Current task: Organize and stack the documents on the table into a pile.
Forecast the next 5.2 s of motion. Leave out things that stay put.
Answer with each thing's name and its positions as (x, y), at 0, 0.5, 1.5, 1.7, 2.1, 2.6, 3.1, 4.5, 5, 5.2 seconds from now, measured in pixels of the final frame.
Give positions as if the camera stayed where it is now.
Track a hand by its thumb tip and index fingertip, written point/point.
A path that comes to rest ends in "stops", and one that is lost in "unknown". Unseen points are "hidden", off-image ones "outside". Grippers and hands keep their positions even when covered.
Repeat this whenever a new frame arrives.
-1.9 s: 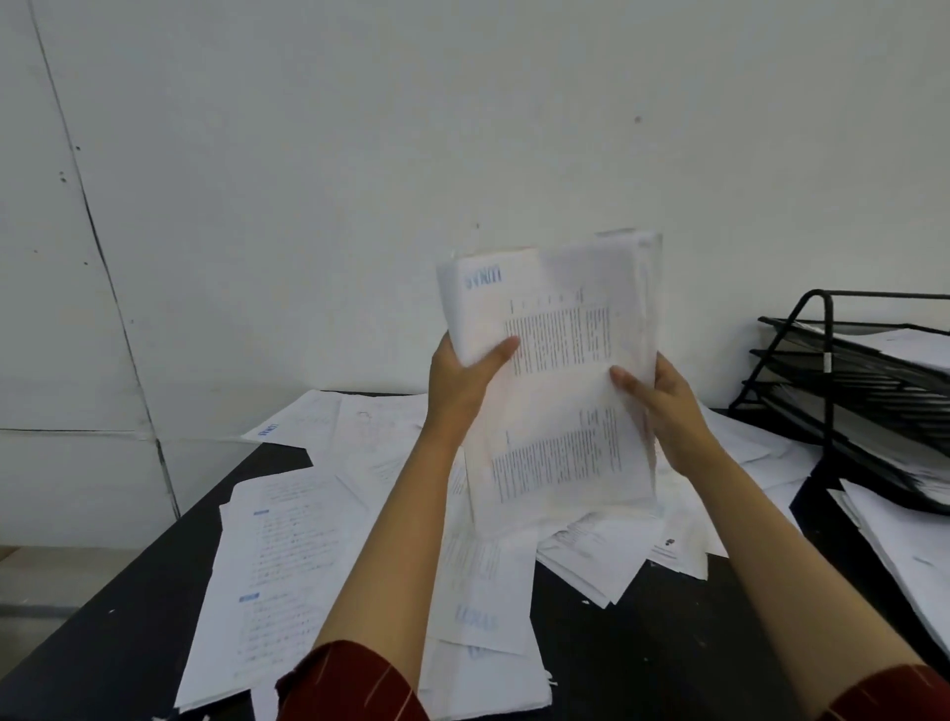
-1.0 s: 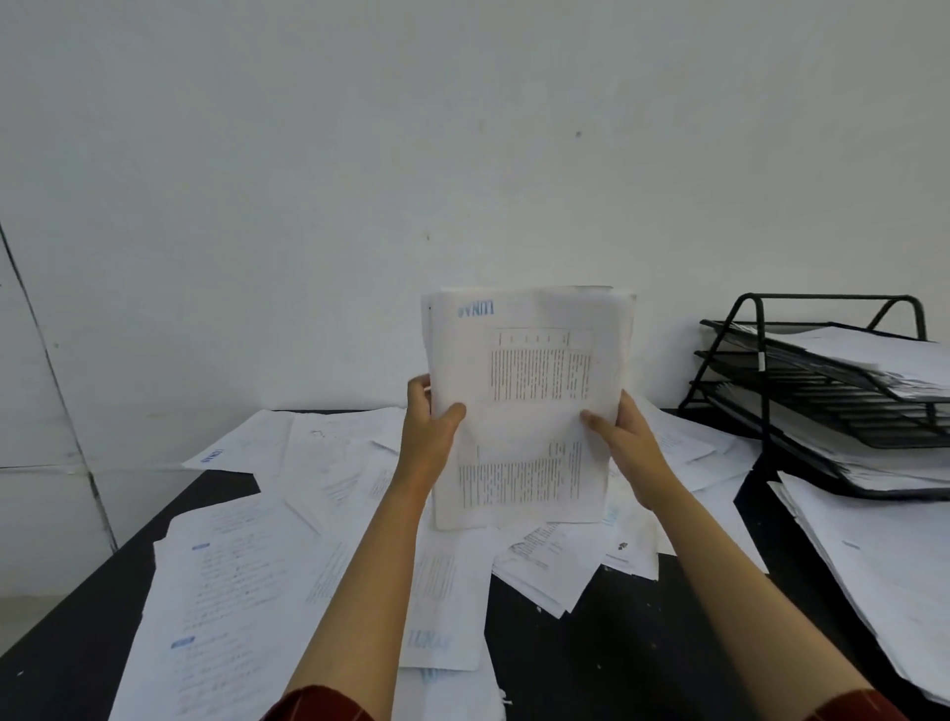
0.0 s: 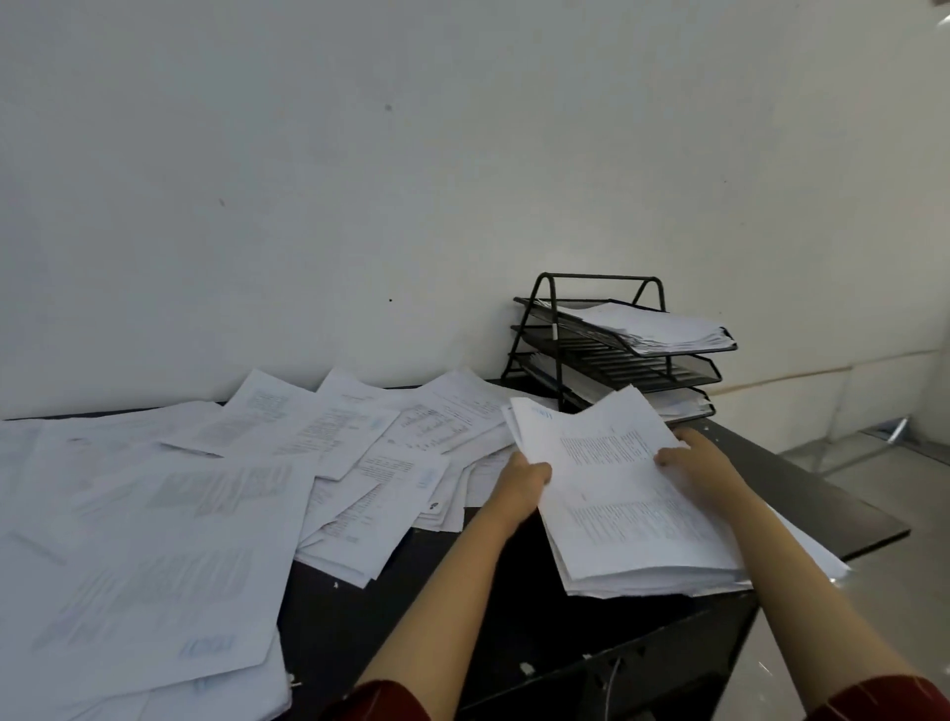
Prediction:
stack of printed papers: (620, 488) (677, 510) (567, 463) stops
bundle of printed papers with blue stamp: (163, 562) (163, 562) (163, 562) (163, 562) (242, 558) (335, 480) (373, 457) (357, 469) (350, 459) (345, 465)
left hand: (543, 475)/(544, 461) (600, 498)/(587, 482) (378, 467)/(367, 450) (291, 468)/(275, 451) (212, 512)/(112, 508) (195, 488)/(162, 486) (281, 435)/(258, 443) (247, 443)/(257, 455) (229, 481)/(193, 480) (215, 474)/(195, 486)
right hand: (659, 457)/(662, 440) (714, 484)/(726, 467) (484, 459)/(479, 451) (432, 462)/(424, 455) (298, 487)/(334, 496) (389, 439)/(413, 423) (419, 434)/(451, 421) (394, 435)/(417, 425) (407, 428)/(442, 409) (408, 432)/(445, 412)

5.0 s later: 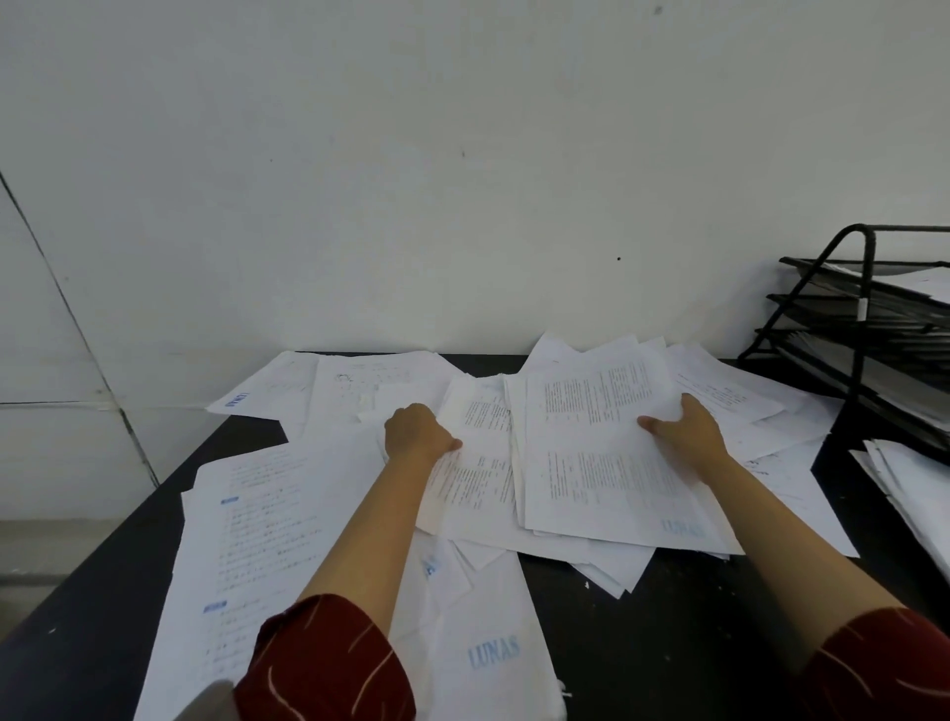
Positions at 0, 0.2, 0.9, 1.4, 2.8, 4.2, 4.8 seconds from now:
bundle of printed papers with blue stamp: (601, 449) (599, 457) (575, 455) (552, 415) (585, 345) outside outside
left hand: (462, 439)/(431, 432) (451, 430)/(439, 441) (471, 406)/(454, 414) (515, 391)/(506, 369) (528, 324)/(500, 293) (892, 545)/(887, 525) (901, 529)/(875, 483)
right hand: (641, 413)/(681, 395) (642, 418)/(685, 399) (621, 413)/(653, 396) (585, 394)/(622, 377) (652, 342)/(674, 307) outside outside

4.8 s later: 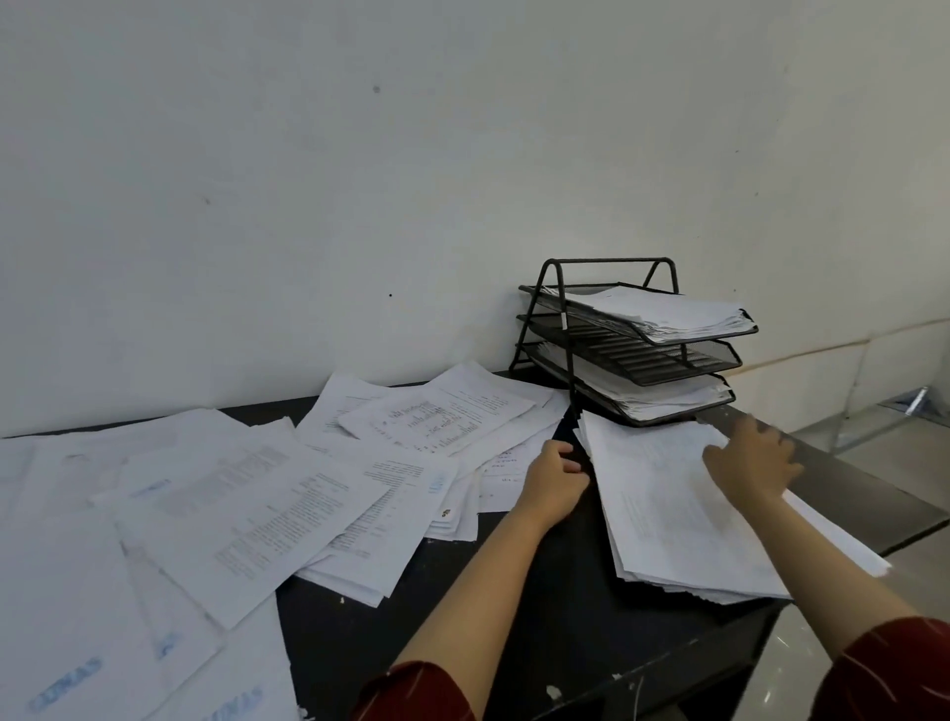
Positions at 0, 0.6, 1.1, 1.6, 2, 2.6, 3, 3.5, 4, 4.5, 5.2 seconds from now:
bundle of mixed printed and handwritten papers: (389, 523) (389, 523) (431, 459) (412, 434) (403, 472) (373, 484) (306, 505) (321, 509) (294, 505) (270, 535) (265, 540)
worksheet with a table: (423, 419) (423, 419) (423, 419) (423, 419) (423, 419) (423, 419) (423, 419) (387, 402) (350, 493) (298, 529) (295, 525)
left hand: (583, 478)/(571, 448) (346, 472)/(353, 453) (343, 474)/(347, 463) (355, 416)/(373, 421) (359, 471)/(353, 466) (315, 476)/(319, 457) (230, 488)/(239, 480) (244, 489)/(227, 456) (242, 490)/(231, 426) (262, 448)/(257, 458) (248, 451)/(260, 477)
right hand: (721, 458)/(741, 436) (413, 468)/(452, 460) (511, 406)/(521, 402) (500, 437)/(509, 437) (480, 456)/(495, 458) (464, 435)/(466, 454) (383, 476)/(404, 445) (438, 398)/(463, 394) (344, 414)/(378, 429) (338, 393)/(346, 443) (312, 417)/(319, 425)

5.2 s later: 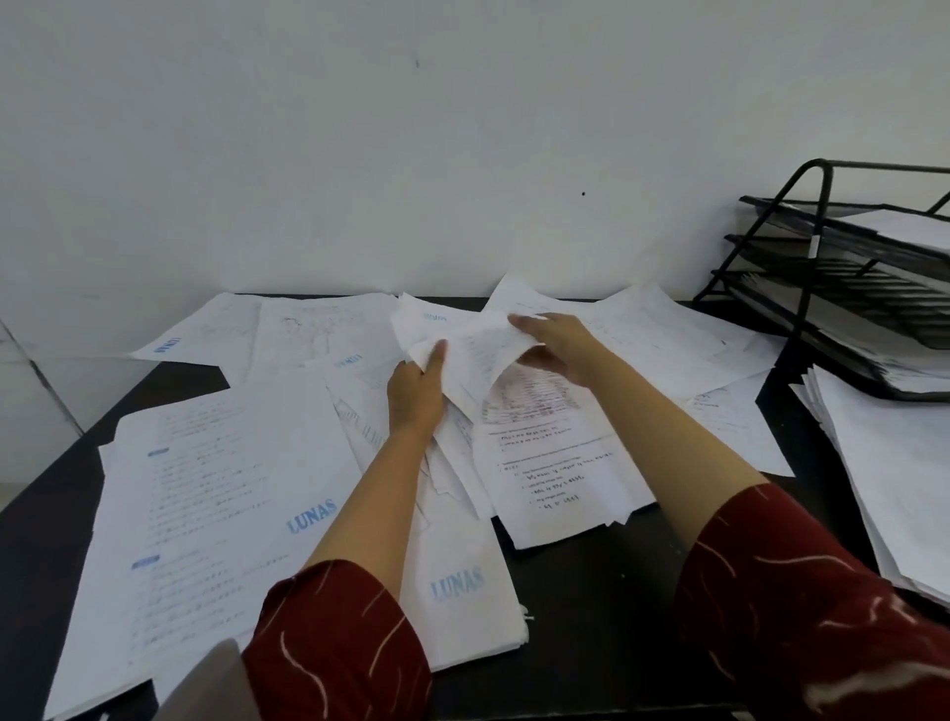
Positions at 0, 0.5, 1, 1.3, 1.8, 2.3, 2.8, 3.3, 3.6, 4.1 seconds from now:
bundle of mixed printed and handwritten papers: (463, 431) (524, 431) (512, 441) (513, 444) (511, 446) (513, 448) (513, 447) (514, 445) (519, 437) (513, 427)
worksheet with a table: (534, 431) (539, 436) (523, 442) (525, 444) (526, 447) (527, 449) (526, 446) (530, 444) (530, 434) (521, 427)
off-white handwritten sheets: hidden (628, 338) (628, 338) (628, 338) (637, 340) (651, 320) (644, 340) (630, 328) (663, 294) (696, 164)
left hand: (449, 342)/(453, 370) (471, 367)/(441, 353) (452, 378)/(422, 349) (454, 379)/(421, 351) (453, 380)/(420, 352) (452, 380)/(423, 353) (452, 379)/(423, 354) (454, 381)/(417, 340) (446, 387)/(396, 319) (438, 372)/(426, 360)
right hand: (509, 318)/(510, 327) (573, 364)/(575, 360) (617, 363)/(638, 371) (638, 369)/(720, 376) (658, 375)/(680, 382) (664, 364)/(648, 350) (676, 378)/(730, 331) (671, 367)/(727, 313) (691, 320)/(687, 322) (720, 208)/(755, 205)

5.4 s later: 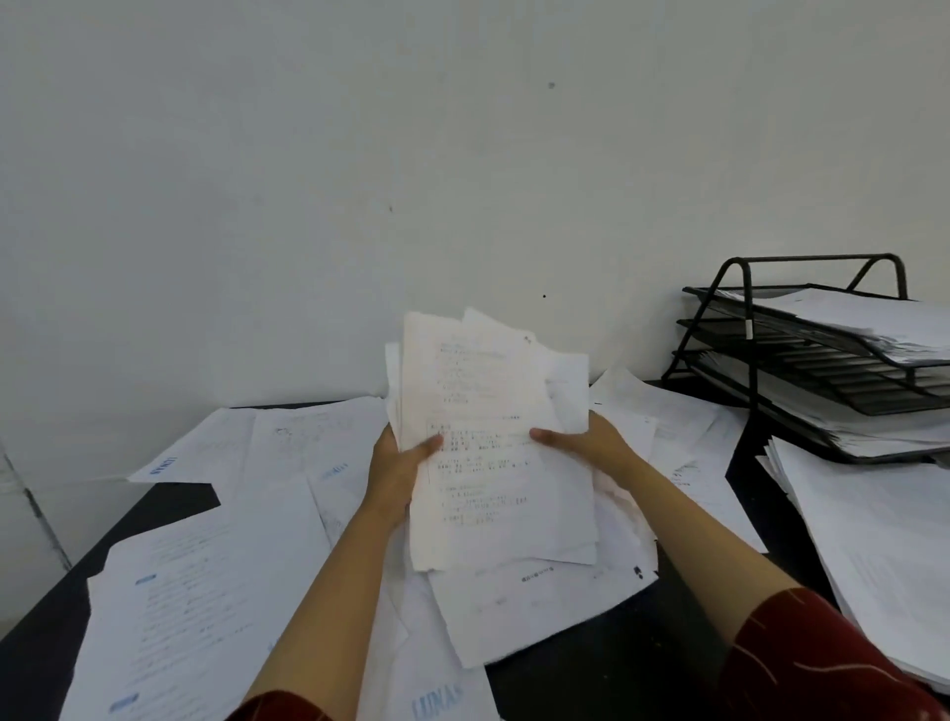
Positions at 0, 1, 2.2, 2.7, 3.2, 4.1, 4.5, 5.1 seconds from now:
bundle of mixed printed and handwritten papers: (493, 453) (539, 352) (529, 376) (530, 372) (528, 377) (663, 424) (883, 545) (854, 558)
off-white handwritten sheets: (487, 439) (539, 356) (529, 379) (530, 372) (528, 377) (663, 424) (883, 545) (854, 558)
left hand: (445, 438)/(428, 415) (456, 293)/(436, 260) (485, 315)/(448, 284) (465, 353)/(459, 331) (467, 376)/(450, 352) (577, 419)/(575, 387) (763, 512)/(764, 484) (790, 534)/(775, 504)
right hand: (528, 430)/(550, 410) (605, 303)/(611, 275) (585, 354)/(598, 311) (583, 371)/(593, 338) (586, 387)/(594, 353) (726, 385)/(731, 367) outside outside

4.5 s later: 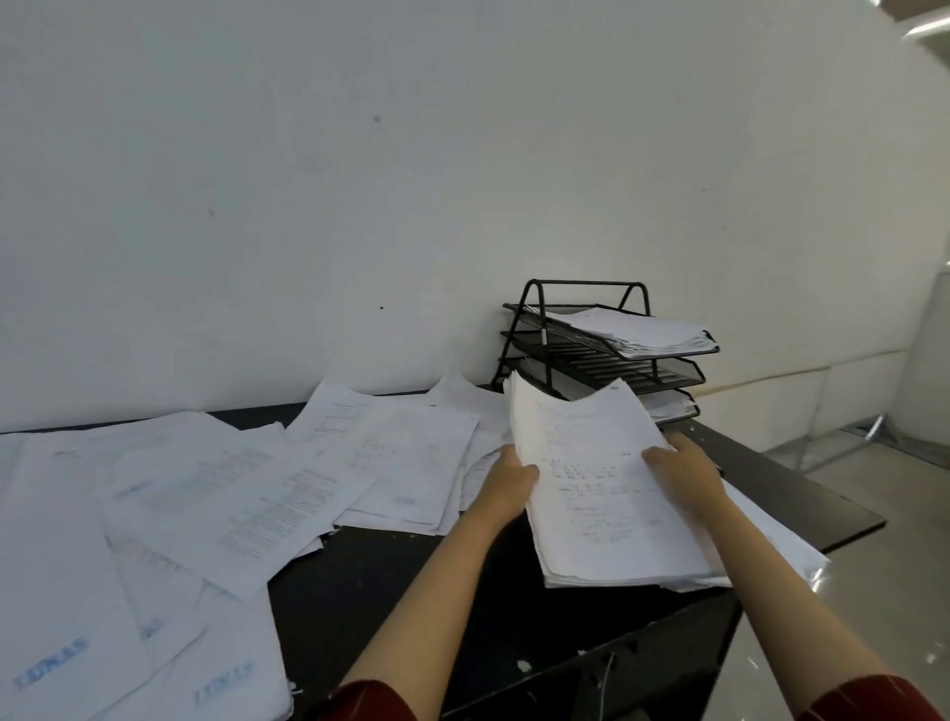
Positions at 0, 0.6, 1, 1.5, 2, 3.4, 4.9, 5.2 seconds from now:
bundle of mixed printed and handwritten papers: (601, 485) (585, 497) stops
off-white handwritten sheets: (601, 485) (585, 497) (585, 497) (585, 497) (585, 497) (585, 497) hidden hidden
printed text sheet: (237, 508) (237, 508) (237, 508) (237, 508) (237, 508) (181, 497) (52, 595) (36, 582)
handwritten sheet with blue stamps: (67, 610) (67, 610) (67, 610) (67, 610) (67, 610) outside outside (25, 659)
left hand: (532, 473)/(538, 453) (555, 490)/(549, 470) (402, 467)/(408, 454) (165, 534)/(141, 524) (196, 533)/(206, 526) (32, 571)/outside outside/(71, 510) outside
right hand: (653, 452)/(657, 442) (690, 474)/(712, 456) (494, 454)/(491, 440) (294, 502)/(319, 470) (291, 500)/(337, 485) (276, 476)/(283, 490) (102, 635)/(141, 512) (136, 576)/(123, 481)

